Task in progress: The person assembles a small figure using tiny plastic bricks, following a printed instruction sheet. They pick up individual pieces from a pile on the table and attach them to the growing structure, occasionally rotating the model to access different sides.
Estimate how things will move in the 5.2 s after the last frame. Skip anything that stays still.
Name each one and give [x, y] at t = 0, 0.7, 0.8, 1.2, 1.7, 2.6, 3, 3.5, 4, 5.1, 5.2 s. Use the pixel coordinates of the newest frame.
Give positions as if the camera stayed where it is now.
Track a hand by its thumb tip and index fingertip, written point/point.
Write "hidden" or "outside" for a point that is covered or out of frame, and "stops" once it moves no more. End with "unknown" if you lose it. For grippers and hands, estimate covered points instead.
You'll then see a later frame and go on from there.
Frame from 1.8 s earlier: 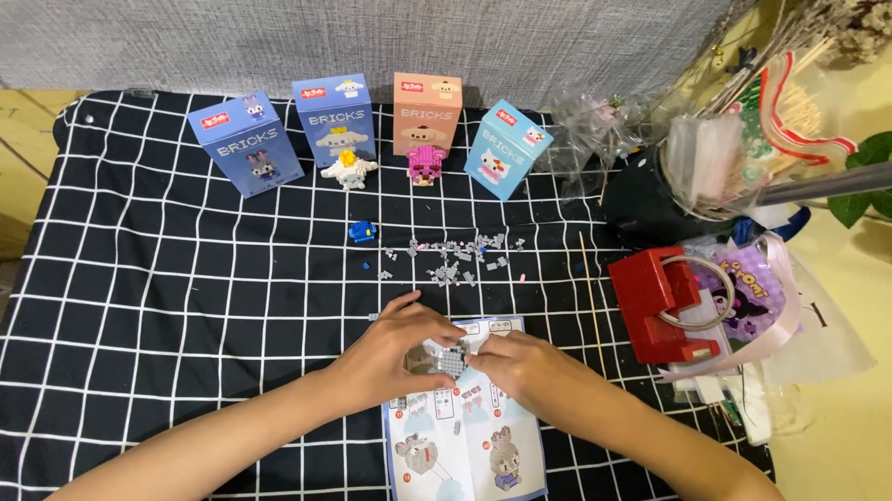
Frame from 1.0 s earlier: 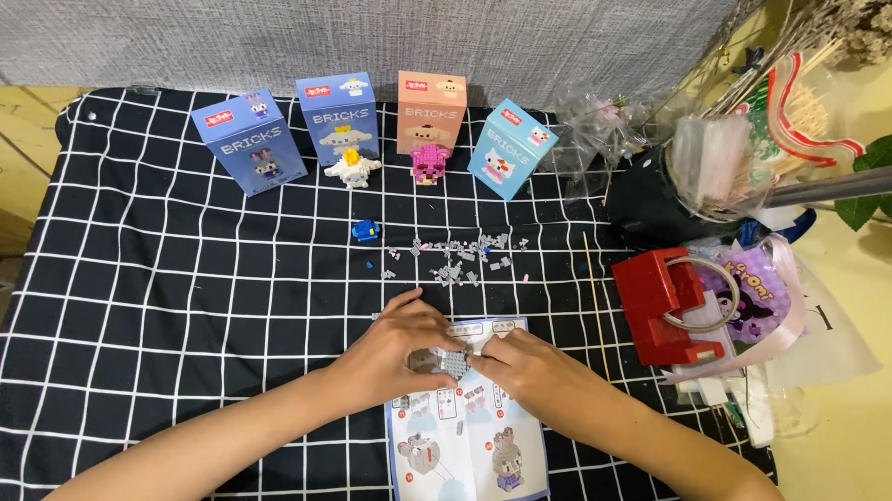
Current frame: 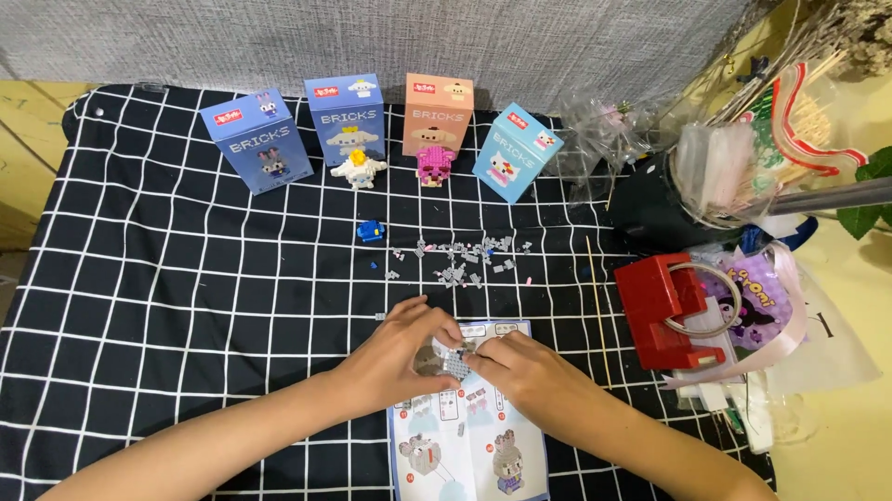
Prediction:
left hand: [459, 391]/[456, 346] [455, 388]/[463, 346] [452, 383]/[466, 345] [465, 394]/[464, 335] [461, 383]/[464, 340] [459, 380]/[462, 339] [459, 380]/[464, 338] [458, 379]/[462, 338] [459, 379]/[461, 340] [461, 383]/[470, 331] [461, 385]/[471, 331]
right hand: [503, 381]/[467, 359] [499, 362]/[474, 349] [491, 363]/[472, 356] [483, 368]/[469, 359] [490, 374]/[470, 356] [489, 365]/[465, 355] [485, 373]/[466, 358] [490, 379]/[465, 358] [484, 362]/[468, 355] [489, 369]/[475, 363] [485, 371]/[469, 363]

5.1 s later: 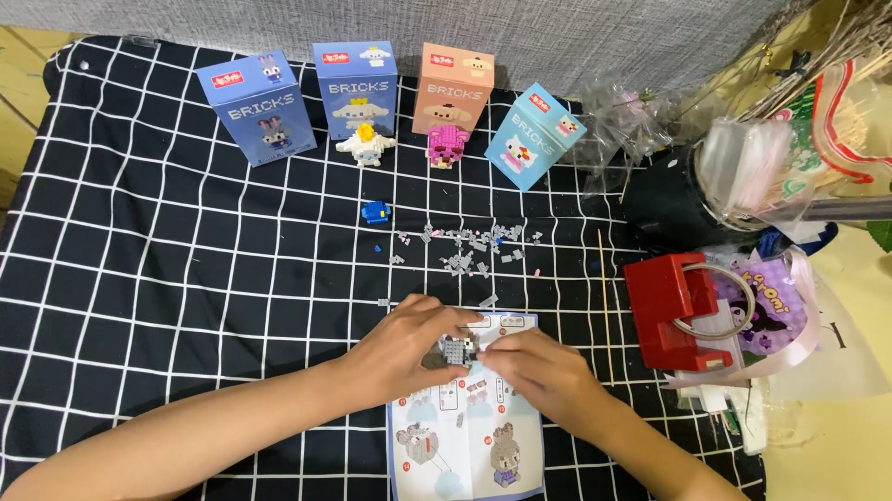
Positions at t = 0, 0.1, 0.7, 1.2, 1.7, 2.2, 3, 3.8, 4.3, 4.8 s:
right hand: [495, 365]/[482, 359] [492, 367]/[476, 359] [481, 372]/[467, 356] [488, 344]/[461, 334] [466, 356]/[465, 343] [494, 346]/[489, 329] [484, 381]/[470, 361] [492, 379]/[465, 360] [487, 374]/[469, 362] [518, 328]/[506, 308]

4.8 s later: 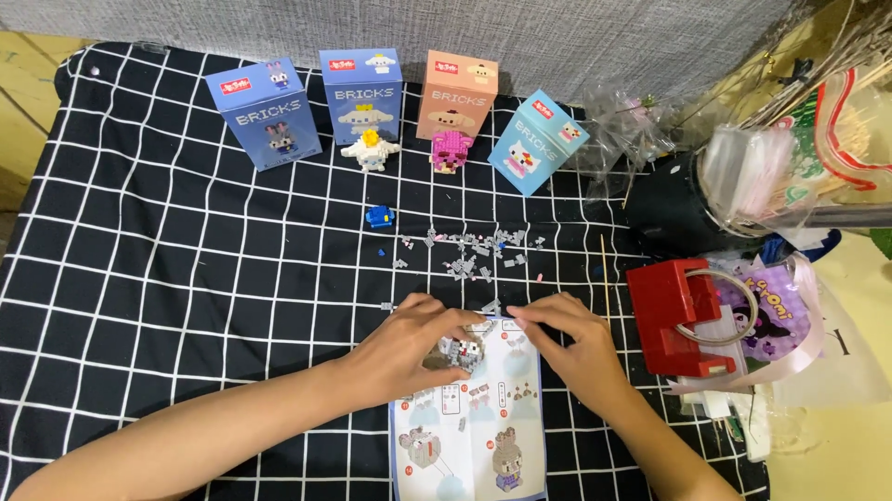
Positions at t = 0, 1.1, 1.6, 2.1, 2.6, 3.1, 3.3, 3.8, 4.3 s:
right hand: [522, 330]/[510, 310] [485, 373]/[475, 357] [487, 378]/[470, 357] [485, 378]/[468, 358] [488, 384]/[469, 357] [490, 366]/[472, 357] [489, 365]/[471, 355] [494, 378]/[468, 359] [493, 379]/[473, 358]

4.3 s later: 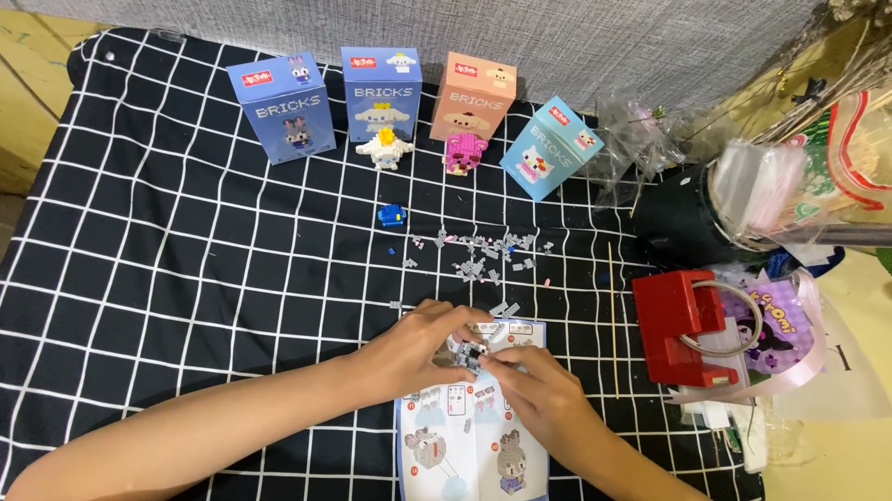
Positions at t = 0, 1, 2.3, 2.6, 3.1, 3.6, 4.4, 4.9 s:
left hand: [470, 381]/[490, 325] [473, 383]/[490, 335] [471, 385]/[482, 346] [471, 385]/[481, 345] [470, 385]/[480, 347] [471, 384]/[479, 348] [473, 382]/[477, 347] [482, 381]/[486, 327]
right hand: [499, 380]/[482, 360] [535, 345]/[523, 330] [495, 390]/[482, 377] [497, 384]/[479, 368] [499, 388]/[476, 370] [501, 391]/[475, 369] [530, 350]/[517, 333] [525, 355]/[513, 352]

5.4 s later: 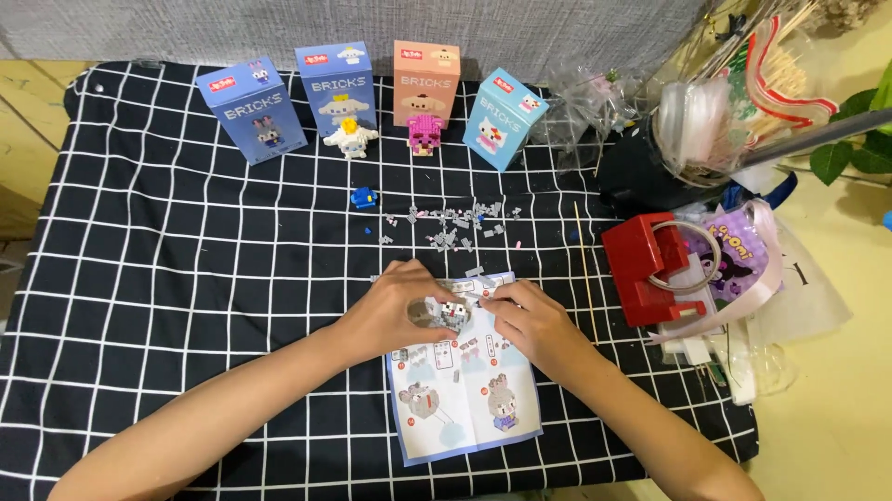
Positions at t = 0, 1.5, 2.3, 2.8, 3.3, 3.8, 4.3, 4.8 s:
gray brick figure head: [449, 315] [446, 314] [436, 307] [436, 300] [440, 307] stops
left hand: [457, 340]/[454, 302] [444, 346]/[454, 306] [431, 312]/[444, 287] [432, 310]/[444, 289] [430, 322]/[440, 302] [432, 329]/[436, 308] [428, 311]/[429, 305] [428, 313]/[429, 308]
right hand: [494, 315]/[484, 311] [475, 322]/[463, 309] [459, 315]/[452, 309] [461, 317]/[461, 305] [457, 315]/[455, 296] [455, 310]/[452, 292] [451, 317]/[447, 304] [456, 321]/[455, 308]

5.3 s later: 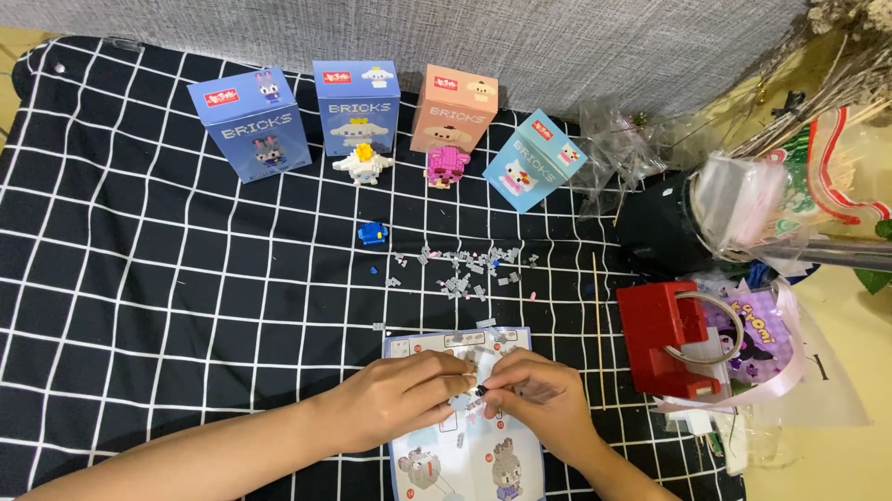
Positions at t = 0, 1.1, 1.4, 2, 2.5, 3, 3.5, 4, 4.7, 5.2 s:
gray brick figure head: [464, 395] [460, 402] [460, 401] [461, 404] [462, 405] [475, 408] [484, 405] [476, 406] [496, 381] [496, 381]
tiny white brick: hidden hidden hidden hidden hidden [483, 400] [503, 396] [497, 393] [491, 407] [490, 410]
left hand: [455, 404]/[469, 383] [450, 423]/[468, 391] [452, 421]/[468, 390] [455, 424]/[476, 390] [460, 426]/[475, 390] [472, 431]/[481, 388] [474, 429]/[492, 383] [471, 434]/[486, 399] [492, 422]/[496, 407] [492, 425]/[489, 417]
right hand: [487, 400]/[484, 386] [479, 401]/[476, 390] [479, 401]/[477, 388] [487, 404]/[481, 391] [499, 399]/[493, 390] [486, 416]/[490, 389] [506, 401]/[504, 390] [504, 397]/[497, 391] [496, 412]/[491, 402] [498, 415]/[488, 404]

